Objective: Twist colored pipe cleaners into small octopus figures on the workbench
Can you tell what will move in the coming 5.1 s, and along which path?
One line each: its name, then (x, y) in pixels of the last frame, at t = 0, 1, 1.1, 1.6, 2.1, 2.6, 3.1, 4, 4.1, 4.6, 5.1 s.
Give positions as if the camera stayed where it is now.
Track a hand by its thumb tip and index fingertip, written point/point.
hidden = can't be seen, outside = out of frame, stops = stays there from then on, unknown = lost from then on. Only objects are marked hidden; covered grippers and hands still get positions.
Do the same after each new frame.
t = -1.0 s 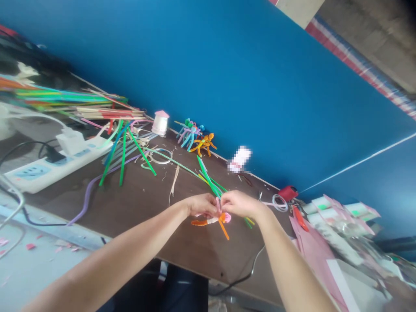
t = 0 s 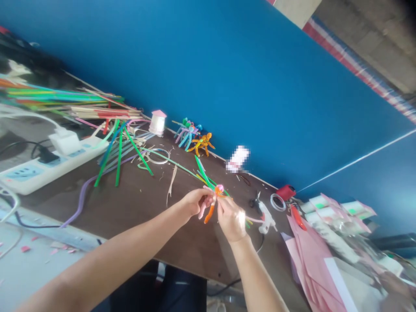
pink and orange pipe cleaner octopus: (216, 196) (217, 199) (218, 206) (213, 207) (217, 197) (216, 194) (215, 192) (219, 188) (220, 189) (220, 190) (218, 194)
left hand: (213, 194)/(211, 196) (215, 199)/(210, 206) (217, 206)/(213, 210) (215, 205)/(214, 206) (216, 194)/(211, 198) (215, 190)/(212, 193) (216, 190)/(210, 197) (218, 191)/(214, 191) (219, 191)/(214, 191) (221, 190)/(217, 193) (220, 194)/(215, 199)
right hand: (221, 200)/(216, 199) (220, 202)/(217, 203) (222, 205)/(220, 207) (223, 202)/(220, 205) (222, 205)/(217, 199) (222, 198)/(217, 197) (219, 196)/(214, 194) (223, 194)/(221, 190) (224, 192)/(222, 190) (222, 192)/(222, 194) (220, 195)/(219, 196)

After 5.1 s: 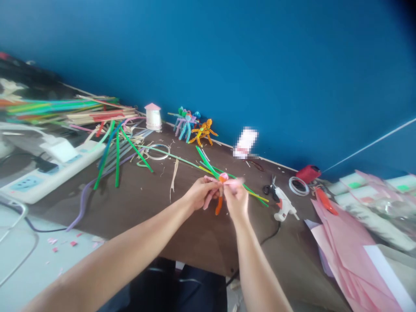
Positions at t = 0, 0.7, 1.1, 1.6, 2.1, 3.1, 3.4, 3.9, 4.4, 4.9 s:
left hand: (224, 183)/(219, 189) (223, 185)/(218, 189) (221, 178)/(217, 184) (223, 183)/(219, 186) (223, 184)/(218, 190) (221, 184)/(217, 189) (223, 182)/(219, 186) (222, 182)/(224, 181) (222, 181)/(223, 181) (225, 185)/(224, 186)

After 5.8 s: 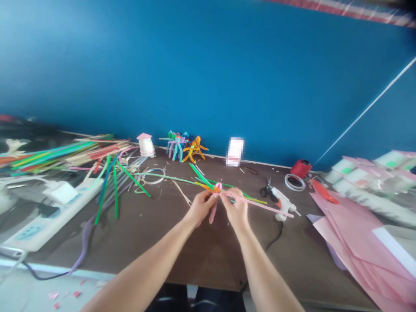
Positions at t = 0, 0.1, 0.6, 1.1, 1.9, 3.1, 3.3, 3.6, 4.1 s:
pink and orange pipe cleaner octopus: (217, 191) (218, 191) (218, 192) (221, 201) (218, 209) (221, 198) (219, 197) (217, 198) (217, 202)
left hand: (218, 194)/(216, 202) (218, 194)/(216, 203) (217, 194)/(216, 200) (218, 202)/(219, 210) (219, 210)/(212, 218) (221, 200)/(221, 199) (221, 197)/(220, 200) (218, 196)/(214, 202) (219, 204)/(218, 210)
right hand: (222, 194)/(220, 195) (223, 193)/(221, 195) (223, 193)/(222, 194) (223, 200)/(220, 200) (221, 203)/(219, 205) (227, 191)/(227, 193) (224, 192)/(224, 195) (223, 197)/(220, 198) (221, 202)/(219, 204)

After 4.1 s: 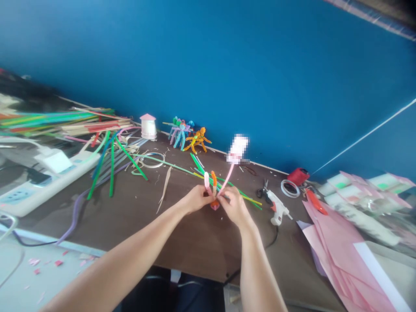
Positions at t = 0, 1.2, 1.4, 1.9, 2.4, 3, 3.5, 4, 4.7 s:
pink and orange pipe cleaner octopus: (214, 196) (212, 196) (212, 196) (214, 197) (215, 196) (214, 191) (215, 192) (211, 188) (212, 195)
left hand: (217, 198)/(215, 203) (212, 198)/(209, 201) (213, 198)/(210, 202) (219, 200)/(216, 204) (216, 198)/(215, 201) (214, 191)/(212, 198) (211, 191)/(212, 194) (213, 188)/(211, 194) (215, 199)/(214, 203)
right hand: (219, 196)/(217, 198) (223, 196)/(220, 189) (218, 198)/(215, 195) (220, 197)/(219, 201) (220, 196)/(218, 203) (221, 198)/(216, 200) (220, 201)/(215, 198) (221, 195)/(217, 192) (218, 197)/(216, 197)

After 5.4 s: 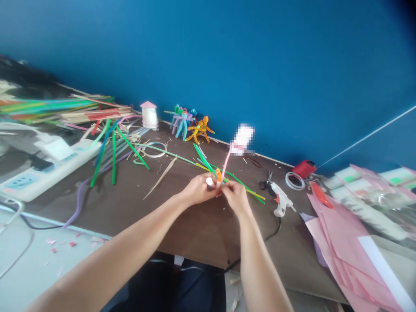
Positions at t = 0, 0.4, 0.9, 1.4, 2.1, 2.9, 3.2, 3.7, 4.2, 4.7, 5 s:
pink and orange pipe cleaner octopus: (218, 184) (214, 186) (215, 186) (215, 187) (214, 181) (215, 179) (213, 178) (213, 179) (213, 185) (217, 199) (216, 205)
left hand: (218, 190)/(217, 191) (218, 186)/(216, 194) (217, 190)/(215, 193) (217, 190)/(215, 191) (218, 181)/(217, 186) (216, 180)/(214, 185) (217, 180)/(213, 184) (217, 180)/(214, 183) (220, 185)/(215, 189) (222, 202)/(217, 208) (219, 208)/(216, 216)
right hand: (222, 186)/(220, 192) (223, 187)/(219, 181) (221, 187)/(216, 184) (220, 186)/(217, 187) (223, 186)/(218, 184) (220, 187)/(216, 187) (221, 183)/(216, 185) (223, 190)/(216, 186) (225, 194)/(218, 183) (224, 205)/(218, 207) (225, 210)/(218, 213)

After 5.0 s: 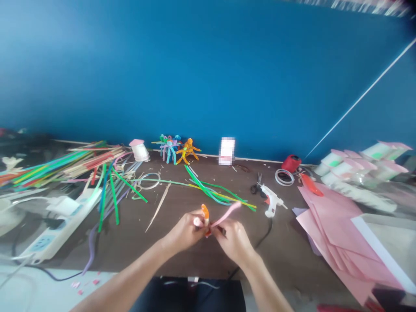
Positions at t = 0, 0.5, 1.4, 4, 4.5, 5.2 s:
pink and orange pipe cleaner octopus: (207, 224) (206, 227) (202, 222) (196, 213) stops
left hand: (209, 227)/(208, 235) (208, 229)/(207, 236) (207, 219)/(206, 228) (198, 210)/(202, 211) stops

